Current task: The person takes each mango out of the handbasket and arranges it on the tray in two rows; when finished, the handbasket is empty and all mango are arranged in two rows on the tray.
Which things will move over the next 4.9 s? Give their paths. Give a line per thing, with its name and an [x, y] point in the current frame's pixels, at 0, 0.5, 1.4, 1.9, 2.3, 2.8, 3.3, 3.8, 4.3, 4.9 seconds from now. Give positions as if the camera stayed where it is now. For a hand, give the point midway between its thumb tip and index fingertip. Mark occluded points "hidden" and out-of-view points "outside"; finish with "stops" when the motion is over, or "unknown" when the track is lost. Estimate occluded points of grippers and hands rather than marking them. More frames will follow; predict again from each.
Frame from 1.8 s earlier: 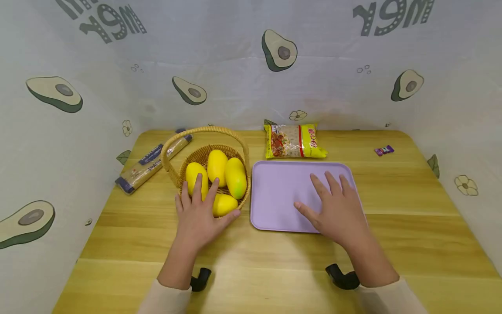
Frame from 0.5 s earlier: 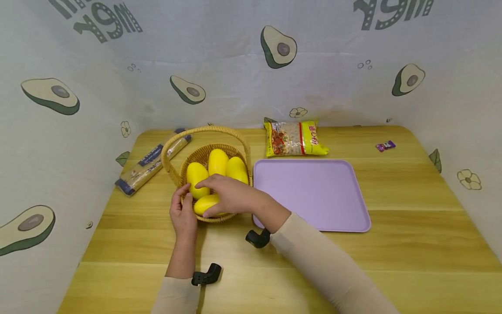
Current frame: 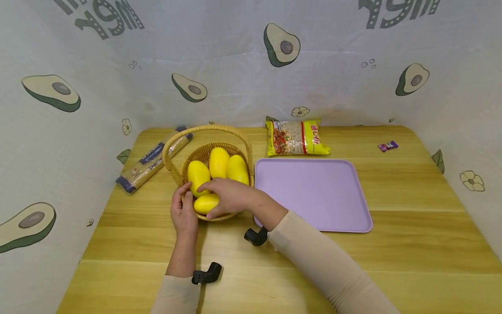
yellow mango: [211, 204] [211, 204] [210, 191] [216, 199] [240, 218] [277, 201] [280, 175] [266, 165] stops
right hand: [210, 205] [212, 206] [212, 190] [222, 200] [243, 219] [283, 191] [286, 164] [275, 156] stops

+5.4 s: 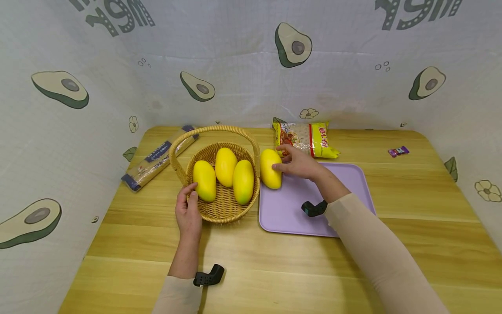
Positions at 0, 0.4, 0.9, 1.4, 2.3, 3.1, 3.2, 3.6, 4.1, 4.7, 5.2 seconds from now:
right hand: [283, 158] [288, 156] [282, 188] [235, 210] [207, 182] [207, 179] [207, 179] [208, 178] [207, 180] [208, 181] [214, 176]

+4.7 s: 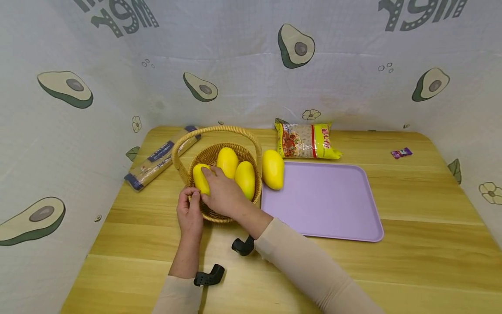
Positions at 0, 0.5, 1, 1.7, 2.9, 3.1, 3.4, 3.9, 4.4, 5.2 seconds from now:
yellow mango: [202, 180] [206, 175] [224, 196] [296, 197] [334, 175] stops
right hand: [210, 181] [217, 176] [234, 196] [303, 196] [344, 171] [345, 172] [345, 172] [345, 172] [346, 171] [349, 163]

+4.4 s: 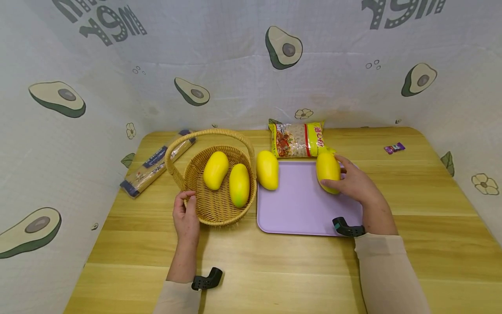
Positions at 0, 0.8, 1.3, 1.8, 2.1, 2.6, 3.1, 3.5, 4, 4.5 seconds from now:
yellow mango with green tip: [239, 185] [239, 185] [239, 185] [239, 185] [239, 185] [239, 185] [224, 189] [221, 191] stops
right hand: [339, 169] [342, 160] [313, 176] [275, 205] [257, 209] [229, 193] [227, 183] [222, 191] [223, 195] [221, 197]

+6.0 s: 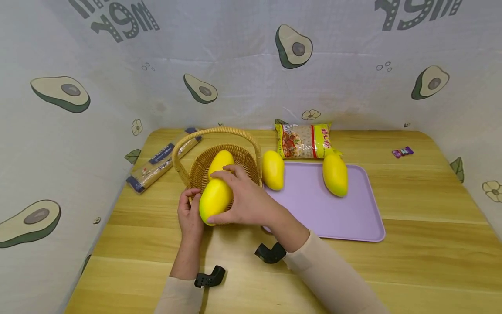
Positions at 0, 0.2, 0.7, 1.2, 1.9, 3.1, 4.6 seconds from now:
yellow mango with green tip: [217, 201] [220, 213] [256, 231] [277, 206] stops
right hand: [218, 199] [222, 213] [260, 229] [286, 205] [283, 207] [284, 208] [220, 200]

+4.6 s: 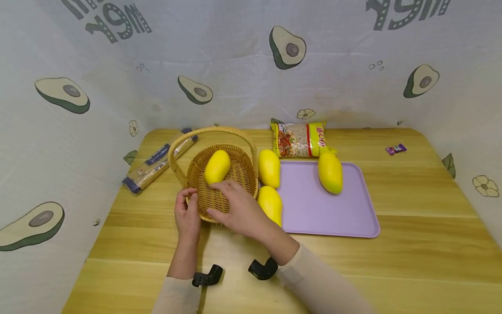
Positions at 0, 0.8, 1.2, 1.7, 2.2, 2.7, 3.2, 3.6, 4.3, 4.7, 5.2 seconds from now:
yellow mango: [217, 167] [217, 167] [217, 166] [217, 166] [217, 166] [214, 162] [211, 173] [216, 191] [273, 207] [308, 207] [327, 213]
right hand: [217, 199] [214, 160] [215, 160] [218, 160] [220, 162] [218, 159] [215, 173] [220, 191] [278, 207] [313, 207] [334, 211]

